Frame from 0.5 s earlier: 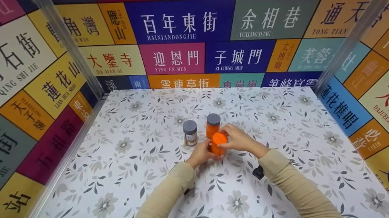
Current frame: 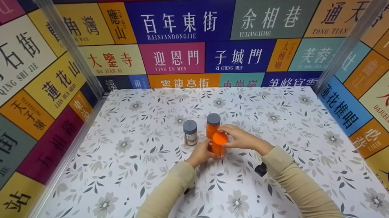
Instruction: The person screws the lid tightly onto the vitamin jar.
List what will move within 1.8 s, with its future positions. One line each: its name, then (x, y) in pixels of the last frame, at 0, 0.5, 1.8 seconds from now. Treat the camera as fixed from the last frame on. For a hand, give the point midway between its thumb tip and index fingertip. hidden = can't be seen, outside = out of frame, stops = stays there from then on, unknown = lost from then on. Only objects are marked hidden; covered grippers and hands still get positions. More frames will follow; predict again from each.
orange vitamin jar: (218, 150) (218, 149) (232, 143)
orange jar lid: (220, 139) (220, 139) (236, 133)
left hand: (221, 147) (222, 147) (205, 148)
right hand: (224, 135) (223, 136) (237, 130)

